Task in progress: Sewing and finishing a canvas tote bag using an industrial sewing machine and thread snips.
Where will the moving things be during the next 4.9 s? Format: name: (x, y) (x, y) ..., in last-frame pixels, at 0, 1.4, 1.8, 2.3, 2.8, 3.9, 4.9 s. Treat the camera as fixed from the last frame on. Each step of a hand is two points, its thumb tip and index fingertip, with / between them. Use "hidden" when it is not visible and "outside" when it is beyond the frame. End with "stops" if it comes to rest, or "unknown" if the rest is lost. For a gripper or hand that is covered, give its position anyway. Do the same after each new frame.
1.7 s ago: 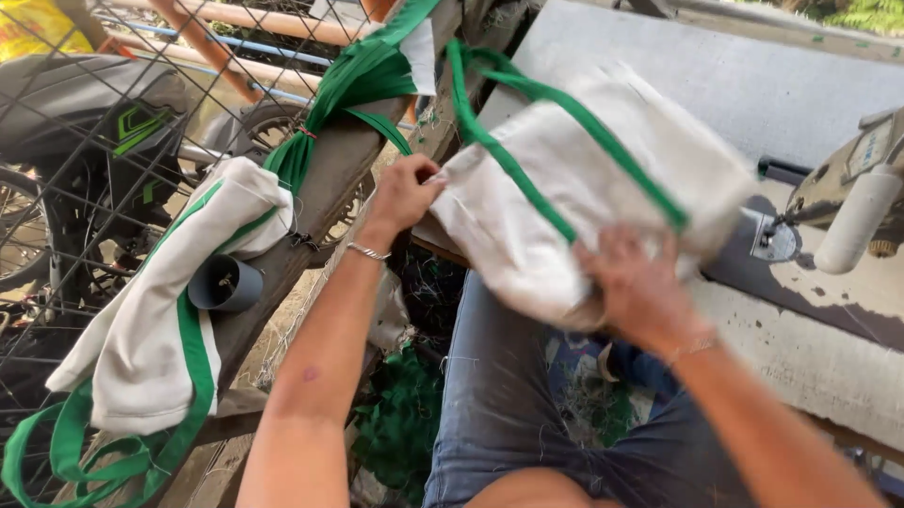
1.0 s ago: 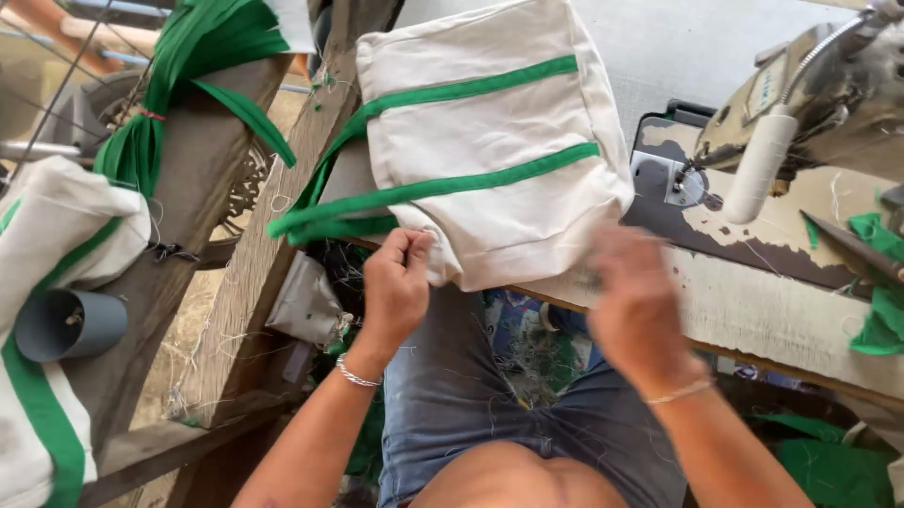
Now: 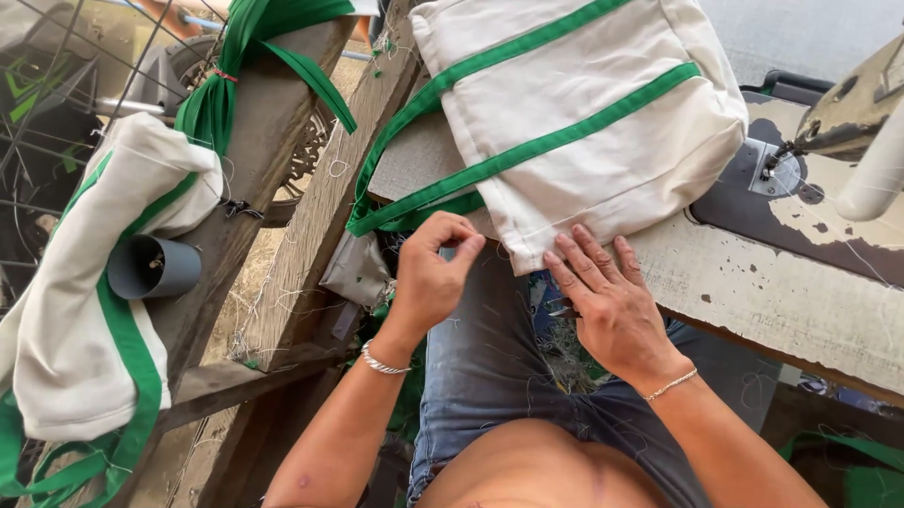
black thread snips: (568, 309) hidden (592, 285) (531, 248) (522, 240) (539, 240) (535, 242)
left hand: (485, 238)/(482, 249) (519, 233)/(512, 239) (501, 234)/(501, 237) (502, 231)/(502, 234) (491, 231)/(494, 234) (523, 270)/(504, 240) (513, 270)/(499, 272)
right hand: (584, 299)/(544, 253) (590, 307)/(544, 258) (562, 274)/(579, 234) (530, 259)/(538, 244) (525, 253)/(530, 241) (527, 254)/(544, 233) (529, 252)/(544, 235)

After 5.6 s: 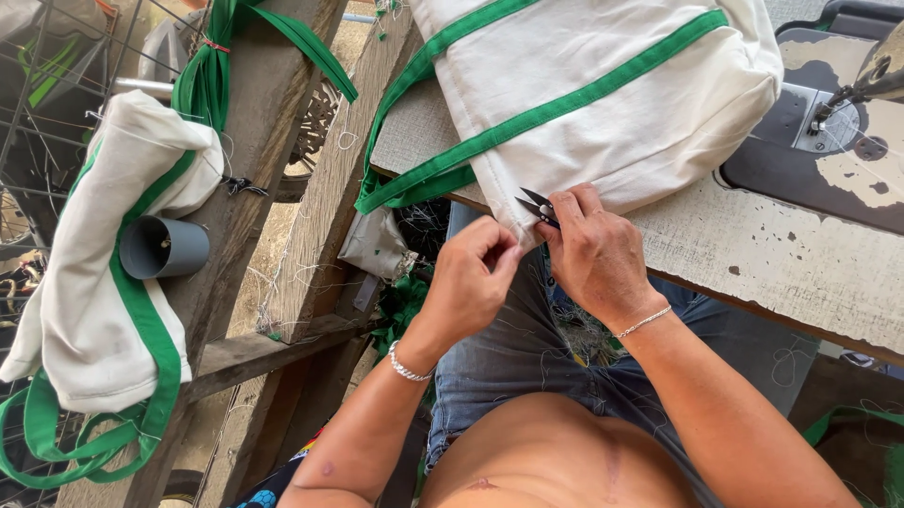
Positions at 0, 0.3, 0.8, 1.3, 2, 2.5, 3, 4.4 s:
white canvas tote bag with green straps: (590, 82) (576, 82) (575, 89) (571, 89) (569, 85) (590, 86) (603, 44) (595, 57)
black thread snips: (541, 210) (541, 207) (550, 238) (545, 238) (568, 234) (607, 242) (740, 230) (651, 232)
left hand: (522, 248)/(517, 254) (513, 278)/(513, 285) (497, 268)/(495, 274) (501, 270)/(498, 276) (490, 289)/(483, 300) (541, 209)/(506, 140) (615, 195)/(631, 173) (423, 284)/(424, 277)
right hand: (539, 227)/(555, 207) (538, 223)/(553, 205) (548, 253)/(559, 235) (545, 249)/(555, 233) (564, 244)/(574, 223) (604, 258)/(619, 241) (705, 226)/(728, 198) (629, 240)/(638, 217)

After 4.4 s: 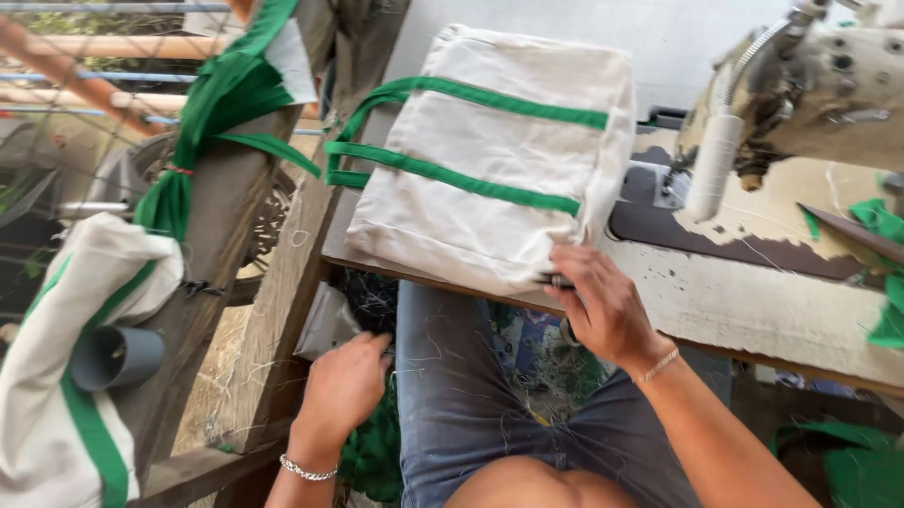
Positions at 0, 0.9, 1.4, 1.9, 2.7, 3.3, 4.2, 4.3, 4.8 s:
white canvas tote bag with green straps: (492, 158) (484, 208) (465, 206) (489, 191) (484, 106) (457, 74) (443, 206) (444, 203) (422, 211)
black thread snips: (559, 281) (554, 326) (695, 268) (631, 295) (777, 289) (776, 284) (730, 252) (730, 249) (728, 231)
left hand: (380, 356)/(381, 350) (329, 106)/(321, 123) (465, 255)/(465, 198) (490, 268)/(511, 199) (419, 121)/(403, 139) (210, 18)/(267, 35) (396, 310)/(388, 282) (394, 306)/(381, 275) (355, 307)/(345, 280)
right hand: (545, 290)/(547, 271) (560, 330)/(561, 303) (684, 277)/(690, 241) (612, 285)/(616, 269) (769, 280)/(784, 259) (761, 276)/(777, 259) (698, 253)/(733, 241) (608, 259)/(643, 232) (726, 242)/(741, 237)

